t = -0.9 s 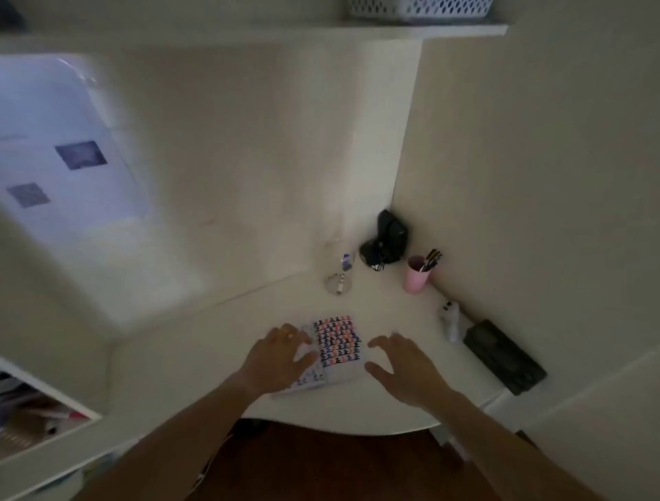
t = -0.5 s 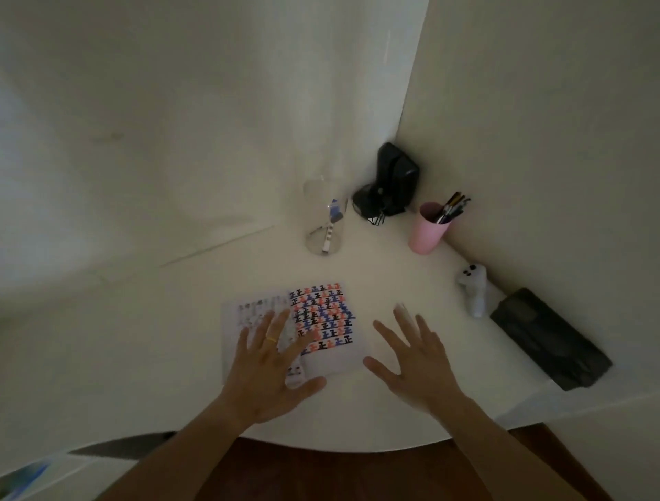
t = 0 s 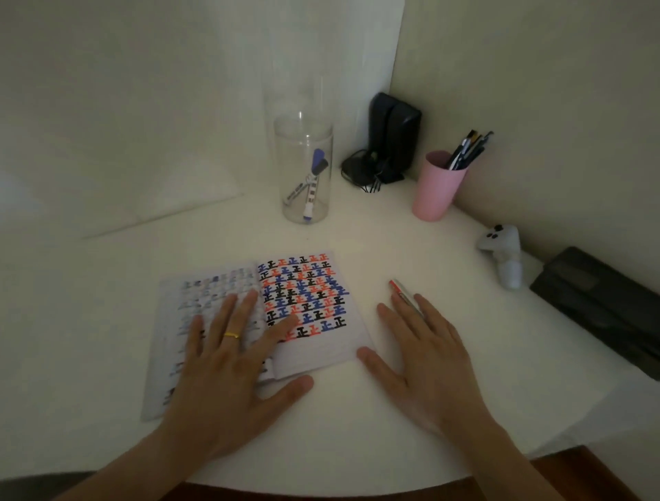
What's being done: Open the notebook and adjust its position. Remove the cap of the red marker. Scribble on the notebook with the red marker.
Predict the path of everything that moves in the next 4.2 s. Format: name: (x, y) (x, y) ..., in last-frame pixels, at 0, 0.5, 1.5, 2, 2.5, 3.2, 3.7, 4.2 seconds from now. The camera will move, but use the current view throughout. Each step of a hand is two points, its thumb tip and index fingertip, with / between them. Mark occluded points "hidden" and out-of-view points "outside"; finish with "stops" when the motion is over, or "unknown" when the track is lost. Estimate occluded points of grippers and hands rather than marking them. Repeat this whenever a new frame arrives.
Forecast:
red marker with white barrel: (408, 301) (412, 344) (283, 264) (313, 256) (312, 257) (378, 245) (376, 246) (325, 313)
red marker cap: hidden hidden hidden (268, 264) (280, 276) (252, 265) (270, 304) (270, 305)
left hand: (305, 381)/(291, 316) (295, 400)/(268, 344) (266, 258)/(257, 276) (274, 275)/(280, 257) (284, 276)/(273, 296) (255, 268)/(253, 276) (281, 317)/(284, 299) (281, 318)/(281, 302)
right hand: (367, 347)/(382, 308) (412, 356)/(415, 344) (284, 283)/(284, 268) (301, 262)/(298, 256) (295, 255)/(286, 278) (365, 234)/(353, 248) (345, 246)/(342, 246) (292, 329)/(287, 334)

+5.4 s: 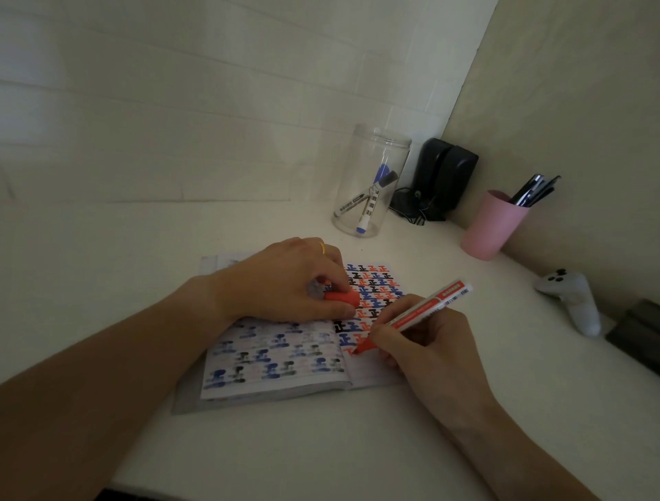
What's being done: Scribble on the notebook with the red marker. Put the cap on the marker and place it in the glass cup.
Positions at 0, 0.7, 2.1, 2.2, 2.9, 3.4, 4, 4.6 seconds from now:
red marker with white barrel: (414, 316) (414, 318) (420, 241) (421, 242) (404, 244) (371, 266) (418, 92) (366, 161)
red marker cap: (342, 297) (342, 297) (351, 240) (352, 240) (355, 227) (386, 213) (455, 54) (382, 132)
left hand: (361, 310)/(354, 298) (359, 310)/(353, 296) (338, 249)/(343, 236) (338, 249)/(344, 237) (336, 224)/(348, 234) (346, 226)/(353, 196) (313, 222)/(315, 204) (316, 224)/(317, 206)
right hand: (373, 329)/(371, 329) (370, 332)/(373, 335) (410, 247)/(404, 242) (410, 248)/(403, 242) (401, 248)/(382, 235) (364, 271)/(362, 253) (419, 105)/(469, 44) (395, 113)/(392, 110)

